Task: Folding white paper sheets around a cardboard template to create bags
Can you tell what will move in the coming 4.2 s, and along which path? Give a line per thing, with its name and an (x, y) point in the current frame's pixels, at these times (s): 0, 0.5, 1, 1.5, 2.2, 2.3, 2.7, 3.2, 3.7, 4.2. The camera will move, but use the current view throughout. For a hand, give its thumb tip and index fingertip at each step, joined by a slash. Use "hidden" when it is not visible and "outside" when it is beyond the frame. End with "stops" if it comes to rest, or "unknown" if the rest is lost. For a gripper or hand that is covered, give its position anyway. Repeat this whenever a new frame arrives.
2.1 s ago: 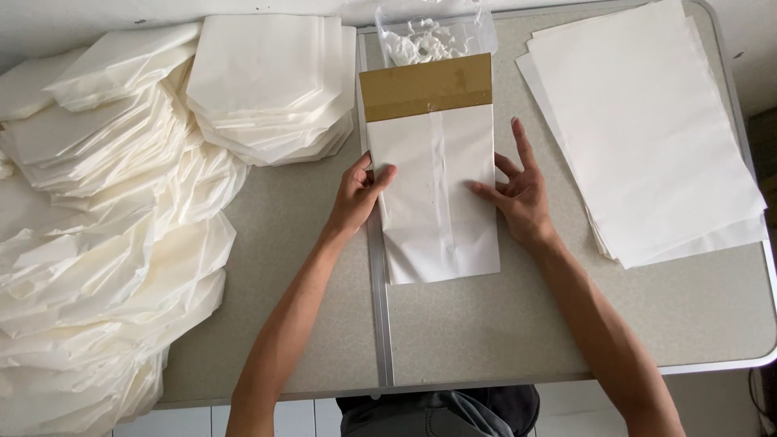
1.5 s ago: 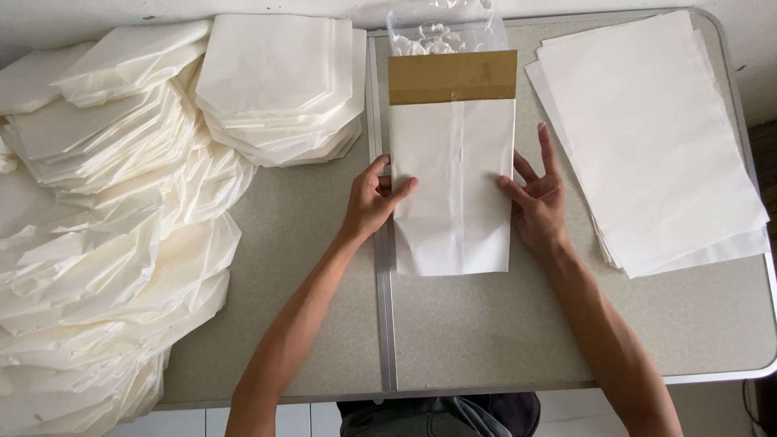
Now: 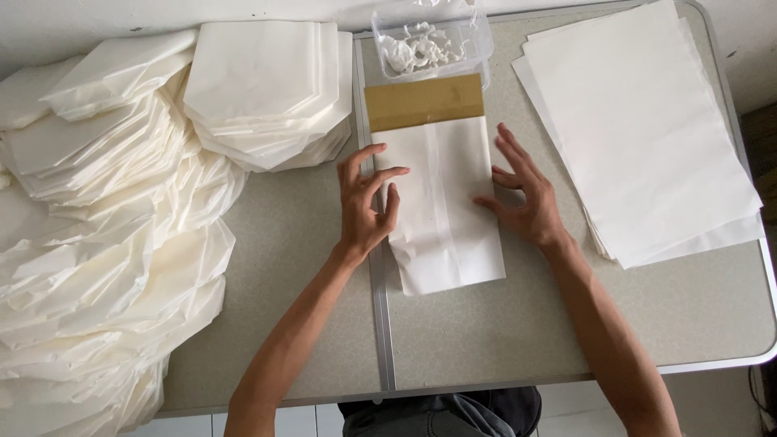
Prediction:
left hand: (392, 189)/(409, 174) (422, 198)/(424, 168) stops
right hand: (472, 199)/(496, 135) (469, 208)/(489, 141) (486, 258)/(491, 156) (469, 281)/(462, 173) (387, 270)/(386, 182) (389, 273)/(384, 188) (404, 319)/(381, 212) (396, 305)/(369, 230) (413, 301)/(350, 317) (415, 299)/(360, 313)

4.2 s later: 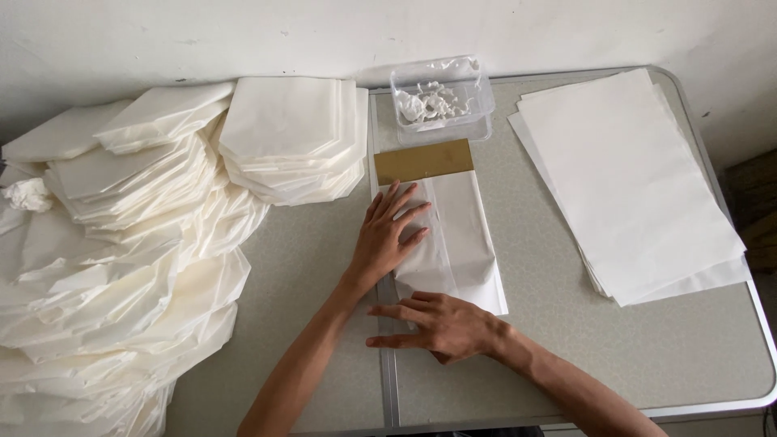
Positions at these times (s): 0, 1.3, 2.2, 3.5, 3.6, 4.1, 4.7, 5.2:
left hand: (427, 228)/(428, 205) (428, 229)/(431, 205) (427, 233)/(430, 208) (430, 272)/(417, 218) (430, 287)/(417, 219) (420, 323)/(415, 223) (492, 322)/(479, 254) (516, 381)/(500, 292)
right hand: (419, 330)/(367, 340) (402, 332)/(378, 329) (417, 288)/(416, 225) (472, 261)/(465, 193) (478, 267)/(470, 194) (484, 306)/(465, 199) (463, 235)/(473, 180) (464, 233)/(471, 182)

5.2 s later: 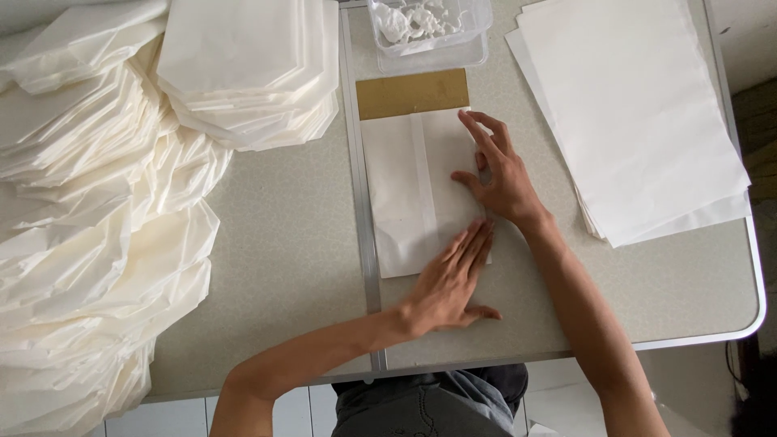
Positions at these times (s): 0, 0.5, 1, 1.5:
left hand: (504, 325)/(491, 237) (507, 301)/(508, 267) (403, 220)/(405, 206) (410, 219)/(410, 214)
right hand: (454, 176)/(463, 115) (452, 176)/(466, 115) (453, 175)/(460, 126) (462, 207)/(406, 173)

